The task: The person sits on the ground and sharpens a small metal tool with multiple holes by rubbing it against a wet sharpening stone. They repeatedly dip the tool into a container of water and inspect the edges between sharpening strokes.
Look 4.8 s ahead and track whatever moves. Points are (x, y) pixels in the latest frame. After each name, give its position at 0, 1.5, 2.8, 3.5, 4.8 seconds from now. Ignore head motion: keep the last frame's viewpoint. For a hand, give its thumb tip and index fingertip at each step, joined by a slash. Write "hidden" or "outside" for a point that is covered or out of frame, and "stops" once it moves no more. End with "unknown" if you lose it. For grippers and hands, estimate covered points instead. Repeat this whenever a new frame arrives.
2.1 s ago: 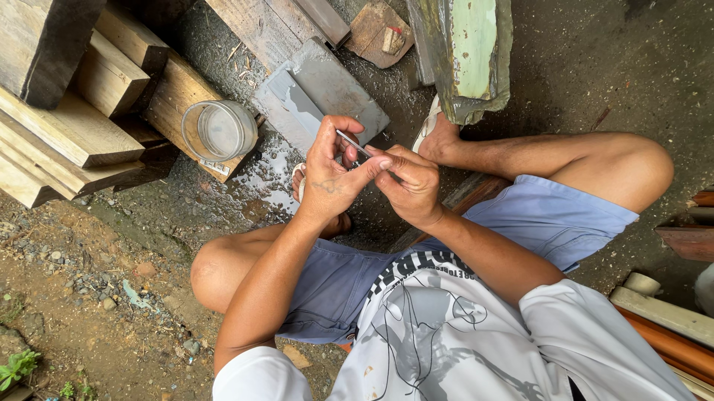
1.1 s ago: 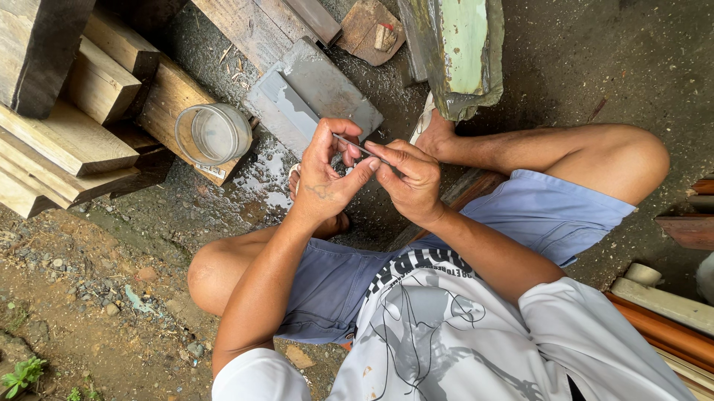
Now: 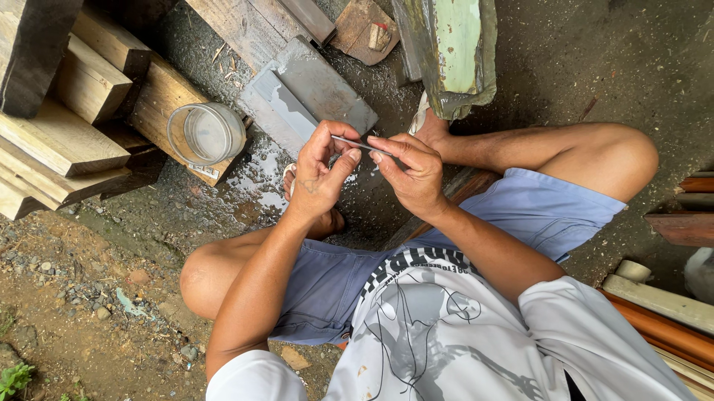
small flat metal blade with holes: (360, 145) (446, 71) outside (464, 57) hidden
left hand: (358, 154)/(355, 138) (350, 143)/(349, 113) (384, 131)/(392, 102) (438, 109)/(429, 59) (434, 108)/(434, 64)
right hand: (374, 157)/(372, 138) (446, 89)/(450, 88) (460, 28)/(467, 17) (468, 46)/(475, 31) (473, 12)/(479, 3)

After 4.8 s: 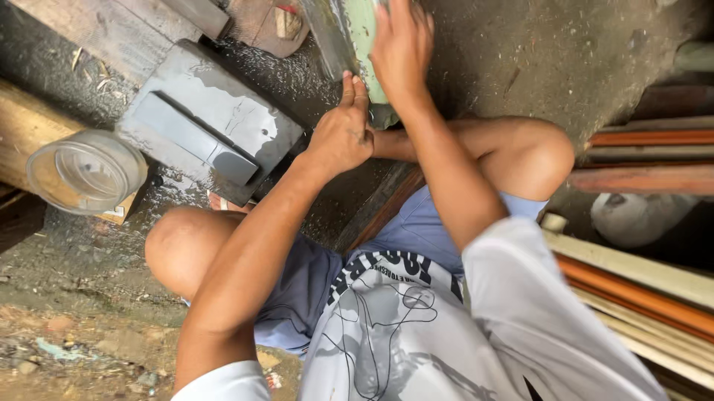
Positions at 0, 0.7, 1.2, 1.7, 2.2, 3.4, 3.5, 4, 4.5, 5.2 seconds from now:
small flat metal blade with holes: hidden hidden (391, 89) (392, 93) (395, 100) (358, 139) (358, 138) (364, 136) (365, 126) (384, 87)
left hand: (362, 141)/(353, 91) (360, 147)/(352, 94) (359, 129)/(351, 68) (362, 148)/(354, 89) (369, 157)/(347, 90) (376, 150)/(377, 122) (376, 151)/(376, 121) (379, 160)/(366, 99) (379, 161)/(355, 88) (356, 145)/(349, 89)
right hand: (385, 32)/(390, 21) (383, 23)/(390, 22) (396, 64)/(402, 42) (381, 23)/(387, 20) (406, 109)/(389, 102) (377, 140)/(357, 143) (378, 139)/(357, 144) (380, 138)/(357, 141) (383, 134)/(358, 136) (436, 101)/(415, 114)

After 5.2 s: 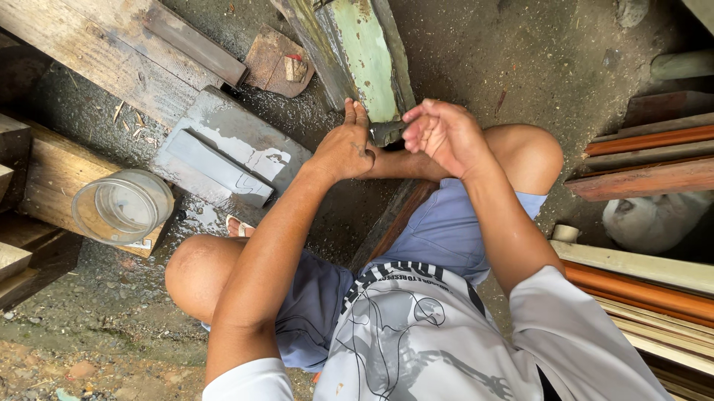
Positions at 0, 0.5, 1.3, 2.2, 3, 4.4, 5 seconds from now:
small flat metal blade with holes: (382, 97) (392, 76) (392, 102) hidden (380, 85) (386, 82) (419, 85)
left hand: (361, 154)/(352, 105) (360, 152)/(351, 103) (365, 150)/(352, 99) (362, 154)/(346, 103) (363, 152)/(348, 102) (364, 143)/(346, 91) (375, 131)/(355, 72)
right hand: (429, 101)/(411, 115) (399, 54)/(396, 62) (384, 94)/(382, 67) (375, 65)/(369, 42) (390, 98)/(381, 74) (389, 94)/(378, 65) (427, 101)/(424, 78)

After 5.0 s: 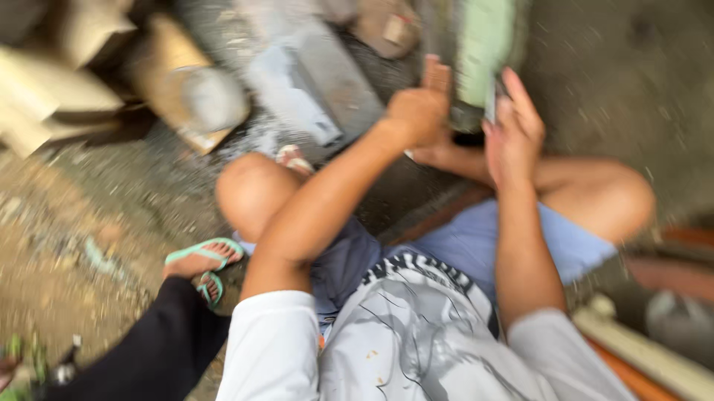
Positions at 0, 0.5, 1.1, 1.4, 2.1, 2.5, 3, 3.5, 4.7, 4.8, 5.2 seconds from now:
small flat metal blade with holes: (492, 98) (535, 195) (337, 177) (347, 175) (356, 198) (361, 197) (359, 195) (361, 193) (368, 181) (374, 174) (425, 144)
left hand: (435, 130)/(435, 68) (515, 190)/(522, 175) (326, 183)/(333, 188) (333, 196)/(338, 190) (333, 214)/(328, 215) (341, 217)/(334, 221) (340, 210)/(334, 212) (344, 208)/(334, 214) (352, 197)/(348, 194) (356, 192)/(354, 190) (377, 163)/(372, 145)
right hand: (495, 116)/(499, 93) (535, 179)/(526, 181) (360, 158)/(357, 164) (372, 160)/(367, 162) (380, 195)/(376, 179) (378, 190)/(373, 173) (382, 192)/(374, 172) (380, 189)/(375, 170) (387, 178)/(381, 166) (386, 181)/(377, 169) (430, 147)/(424, 146)

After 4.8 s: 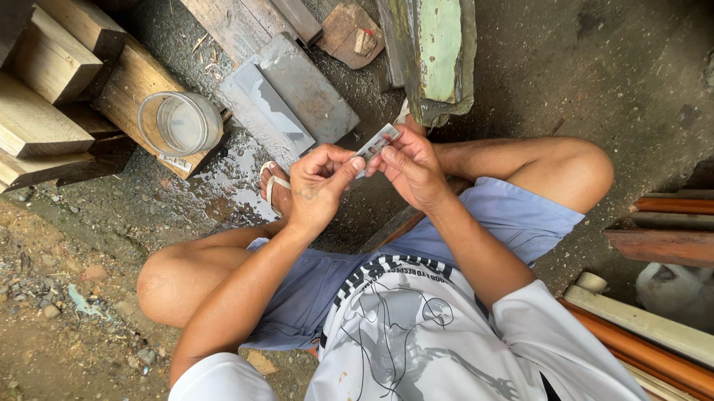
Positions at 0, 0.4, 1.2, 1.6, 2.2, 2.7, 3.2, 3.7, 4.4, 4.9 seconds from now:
small flat metal blade with holes: (376, 146) (423, 124) (447, 68) (448, 69) (443, 28) hidden hidden hidden hidden hidden
left hand: (359, 163)/(357, 162) (378, 140)/(374, 123) (436, 65)/(445, 53) (434, 66)/(445, 54) (437, 23)/(437, 24) (439, 60)/(438, 58) (444, 64)/(445, 62) (442, 46)/(440, 46) (432, 66)/(429, 65) (439, 45)/(438, 42)
right hand: (387, 152)/(378, 142) (428, 127)/(422, 127) (451, 82)/(459, 76) (448, 74)/(454, 56) (444, 57)/(449, 57) (448, 64)/(450, 60) (453, 62)/(453, 60) (449, 58)/(451, 56) (446, 73)/(446, 67) (446, 54)/(449, 38)

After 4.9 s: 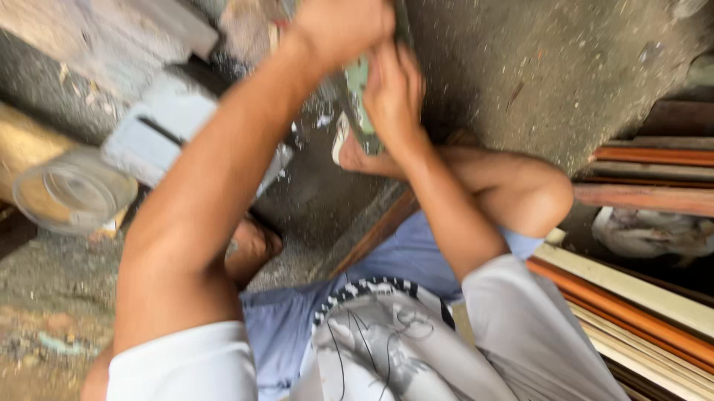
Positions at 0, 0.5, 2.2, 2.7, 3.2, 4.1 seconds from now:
small flat metal blade with holes: hidden hidden (386, 136) (336, 232) (331, 282) (50, 198)
right hand: (381, 77)/(380, 59) (382, 76)/(381, 67) (404, 139)/(391, 127) (356, 227)/(338, 234) (347, 276)/(333, 285) (312, 234)/(304, 239)

